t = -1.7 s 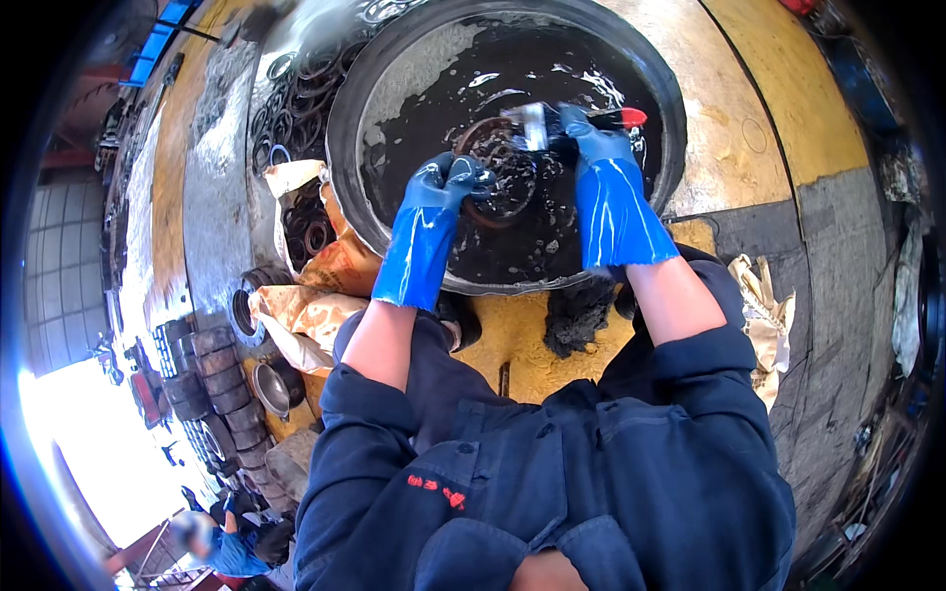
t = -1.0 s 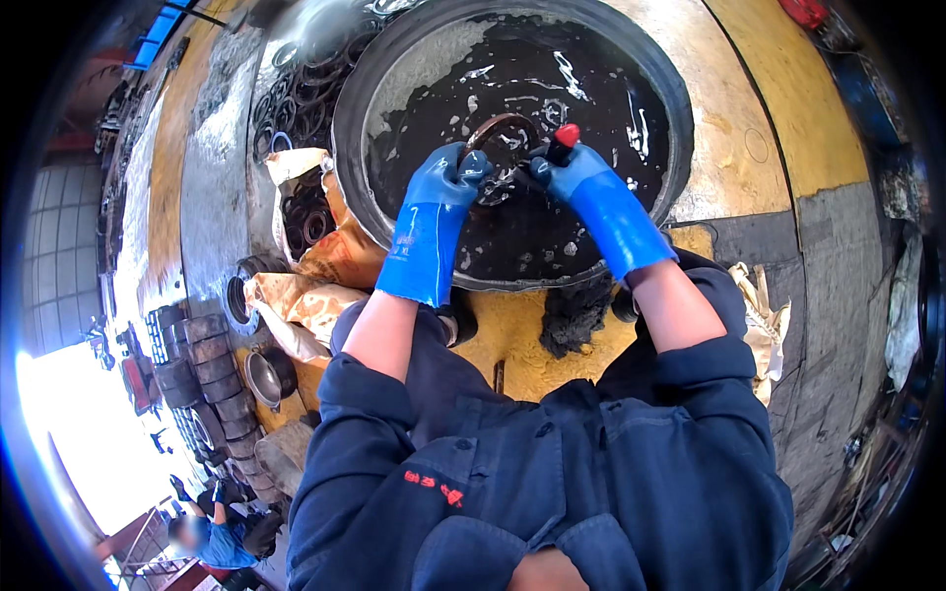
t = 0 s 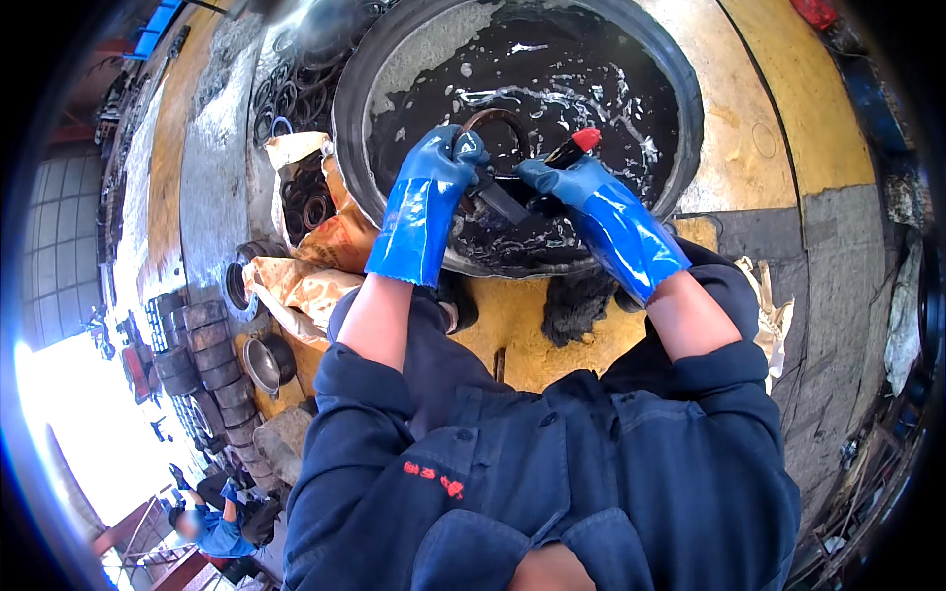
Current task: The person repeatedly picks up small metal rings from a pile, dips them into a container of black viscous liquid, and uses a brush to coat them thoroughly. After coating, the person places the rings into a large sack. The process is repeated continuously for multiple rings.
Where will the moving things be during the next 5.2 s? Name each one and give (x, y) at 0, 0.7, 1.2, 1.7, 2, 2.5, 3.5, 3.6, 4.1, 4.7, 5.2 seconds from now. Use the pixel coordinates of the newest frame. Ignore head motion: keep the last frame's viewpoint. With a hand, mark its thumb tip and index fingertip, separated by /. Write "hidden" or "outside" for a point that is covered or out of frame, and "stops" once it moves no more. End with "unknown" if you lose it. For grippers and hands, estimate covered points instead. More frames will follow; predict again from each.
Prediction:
paintbrush with red-tipped black handle: (538, 176) (534, 196) (522, 214) (511, 218) (525, 207) (503, 225) (521, 178) (526, 153) (565, 153) (602, 119) (545, 134)
brown metal ring: (492, 152) (485, 220) (495, 216) (491, 222) (496, 216) (482, 218) (486, 183) (491, 171) (484, 141) (509, 150) (504, 161)
left hand: (479, 137)/(476, 146) (497, 165)/(489, 170) (509, 199)/(501, 202) (500, 184)/(478, 182) (501, 207)/(487, 213) (489, 188)/(469, 193) (481, 168)/(474, 170) (486, 161)/(477, 162) (466, 149)/(464, 145) (473, 163)/(476, 143) (466, 138)/(454, 124)
right hand: (520, 167)/(524, 171) (516, 194)/(514, 196) (507, 226)/(511, 220) (514, 233)/(515, 219) (508, 224)/(513, 217) (512, 236)/(512, 218) (525, 173)/(503, 145) (523, 160)/(518, 137) (551, 138)/(556, 140) (585, 103)/(592, 112) (523, 132)/(522, 139)

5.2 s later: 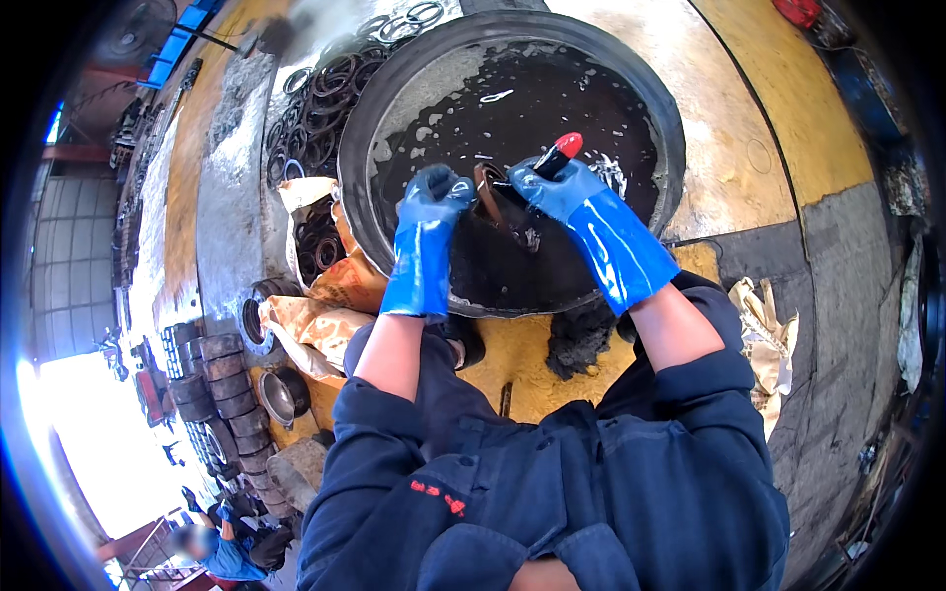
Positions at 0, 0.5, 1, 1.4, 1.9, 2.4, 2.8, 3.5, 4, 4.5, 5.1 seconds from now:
paintbrush with red-tipped black handle: (535, 177) (537, 196) (526, 172) (561, 162) (487, 220) (526, 233) (493, 191) (549, 168) (547, 178) (538, 187) (525, 205)
brown metal ring: (500, 204) (493, 236) (498, 209) (488, 198) (485, 200) (481, 195) (476, 195) (466, 195) (467, 189) (472, 195) (488, 190)
left hand: (463, 184)/(452, 170) (484, 219)/(487, 211) (478, 196)/(485, 179) (468, 180)/(474, 174) (448, 172)/(466, 173) (443, 168)/(472, 177) unknown
right hand: (514, 177)/(514, 183) (526, 196)/(534, 193) (504, 171)/(503, 160) (542, 146)/(536, 148) (474, 230)/(462, 212) (529, 242)/(526, 226) (481, 198)/(476, 189) (534, 172)/(533, 158) (529, 177)/(531, 174) (527, 191)/(535, 182) (513, 189)/(514, 187)

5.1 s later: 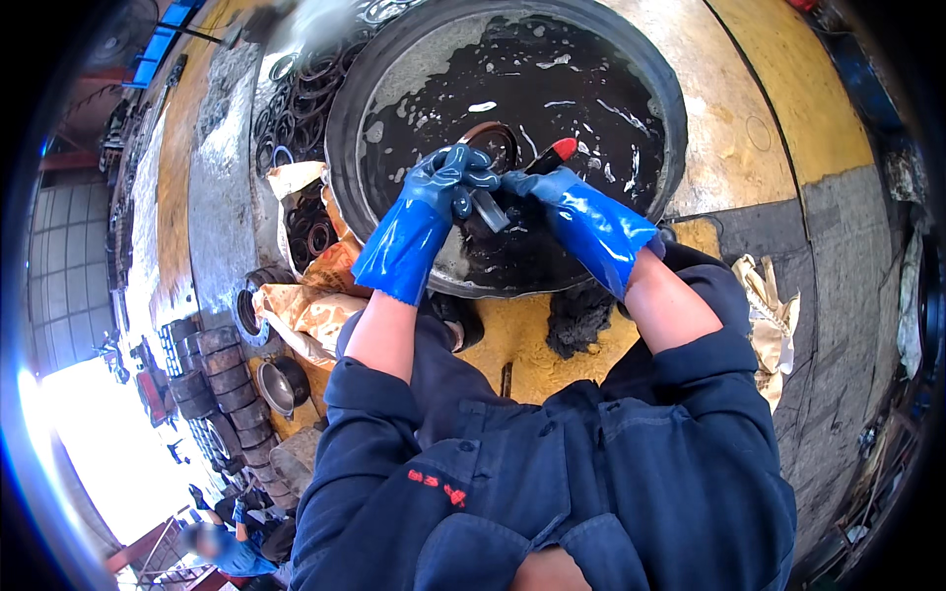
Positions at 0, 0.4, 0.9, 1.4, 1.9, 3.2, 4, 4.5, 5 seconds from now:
paintbrush with red-tipped black handle: (520, 182) (528, 172) (541, 171) (539, 171) (546, 132) (508, 145) (518, 159) (541, 162) (535, 171)
brown metal ring: (482, 167) (484, 168) (466, 141) (481, 162) (464, 190) (471, 183) (468, 166) (461, 152) (479, 156)
left hand: (463, 144)/(481, 160) (465, 146)/(483, 159) (390, 131)/(436, 130) (464, 160)/(439, 124) (451, 164)/(457, 159) (456, 153)/(462, 146) (464, 155)/(468, 144) (447, 144)/(450, 132) (458, 157)/(435, 122)
right hand: (507, 166)/(508, 164) (509, 177)/(510, 172) (524, 158)/(527, 164) (530, 175)/(531, 162) (533, 137)/(529, 121) (503, 151)/(496, 127) (510, 157)/(510, 139) (520, 156)/(523, 164) (525, 175)/(531, 162)

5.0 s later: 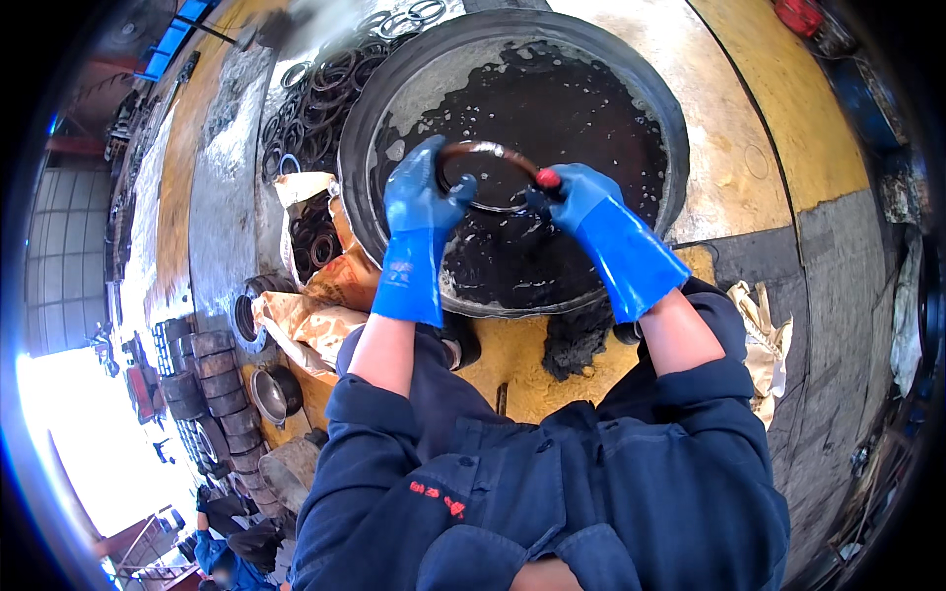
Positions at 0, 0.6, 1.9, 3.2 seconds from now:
paintbrush with red-tipped black handle: (542, 195) (535, 170) (523, 199) (529, 183)
brown metal ring: (489, 177) (475, 200) (482, 181) (471, 193)
left hand: (469, 177)/(448, 141) (461, 175)/(466, 169) (472, 172)/(476, 164) (451, 169)/(460, 165)
right hand: (533, 198)/(539, 186) (521, 174)/(517, 154) (511, 188)/(509, 189) (526, 182)/(520, 163)

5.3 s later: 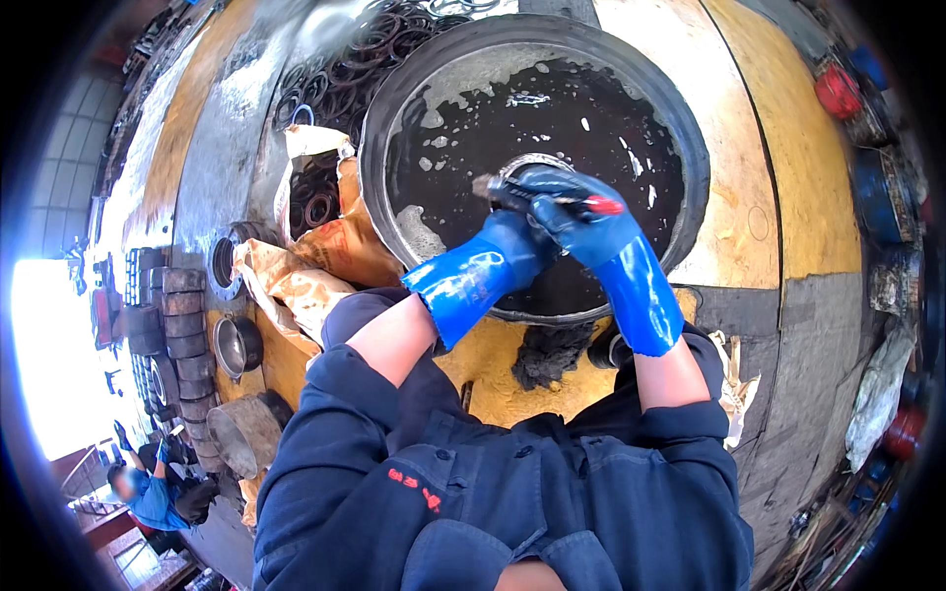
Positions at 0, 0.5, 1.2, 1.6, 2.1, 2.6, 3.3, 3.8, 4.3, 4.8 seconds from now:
paintbrush with red-tipped black handle: (544, 198) (635, 160) (593, 183) (595, 184) (602, 188) (603, 191) (605, 179) (612, 184) (595, 185) (508, 196)
brown metal ring: (535, 195) (379, 124) (294, 325) hidden hidden hidden hidden hidden hidden hidden
brown metal ring: hidden hidden hidden hidden hidden hidden (501, 164) (527, 170) (515, 182) (500, 200)
left hand: (551, 241)/(556, 233) (404, 163)/(404, 158) (264, 315)/(276, 304) (280, 322)/(285, 324) (268, 216)/(262, 205) (449, 175)/(419, 149) (451, 186)/(452, 189) (491, 191)/(478, 184) (486, 174)/(491, 181) (474, 209)/(491, 187)
right hand: (542, 203)/(535, 179) (609, 169)/(609, 153) (589, 192)/(591, 180) (587, 189)/(590, 179) (590, 182)/(590, 181) (595, 180)/(592, 185) (596, 175)/(599, 175) (605, 182)/(609, 183) (593, 187)/(597, 191) (502, 196)/(497, 178)

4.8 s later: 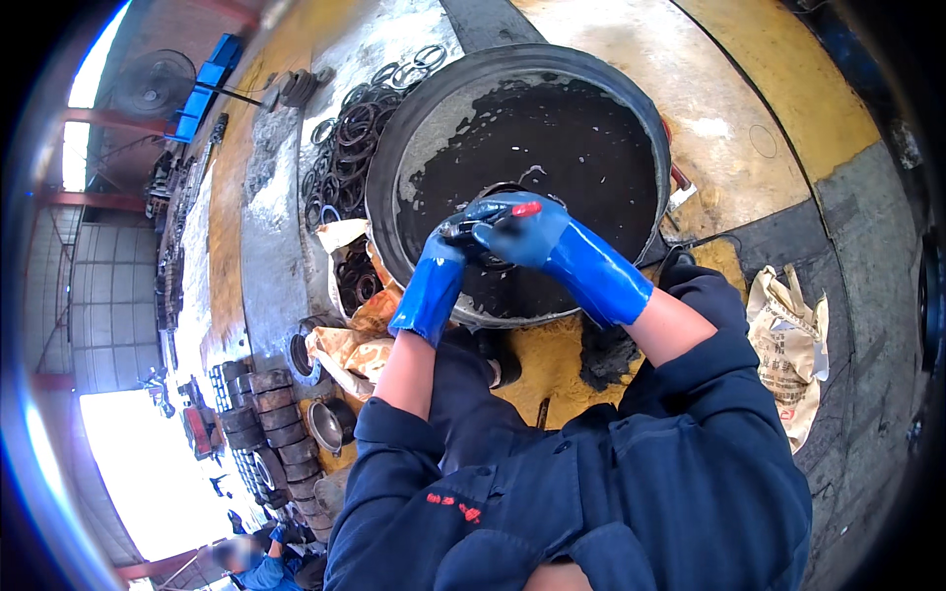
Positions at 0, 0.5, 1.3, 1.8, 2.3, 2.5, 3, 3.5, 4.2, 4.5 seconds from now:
paintbrush with red-tipped black handle: (491, 219) (585, 189) (587, 180) (495, 236) (552, 256) (592, 191) (554, 211) (524, 200) (548, 225) (539, 187)
brown metal ring: (500, 225) (506, 214) (507, 212) (496, 213) (494, 220) (497, 212) (472, 202) (494, 222) (476, 210) (487, 220)
left hand: (481, 240)/(489, 217) (493, 217)/(494, 206) (486, 206)/(494, 199) (460, 187)/(493, 186) (463, 210)/(481, 203) (454, 204)/(470, 198) (431, 199)/(445, 192) (463, 200)/(481, 201) (450, 192)/(463, 193) (459, 194)/(472, 199)
right hand: (484, 221)/(478, 208) (568, 180)/(574, 187) (566, 182)/(579, 184) (496, 231)/(475, 217) (552, 253)/(538, 244) (585, 188)/(583, 185) (540, 202)/(541, 206) (516, 202)/(513, 188) (536, 213)/(547, 224) (524, 192)/(527, 182)

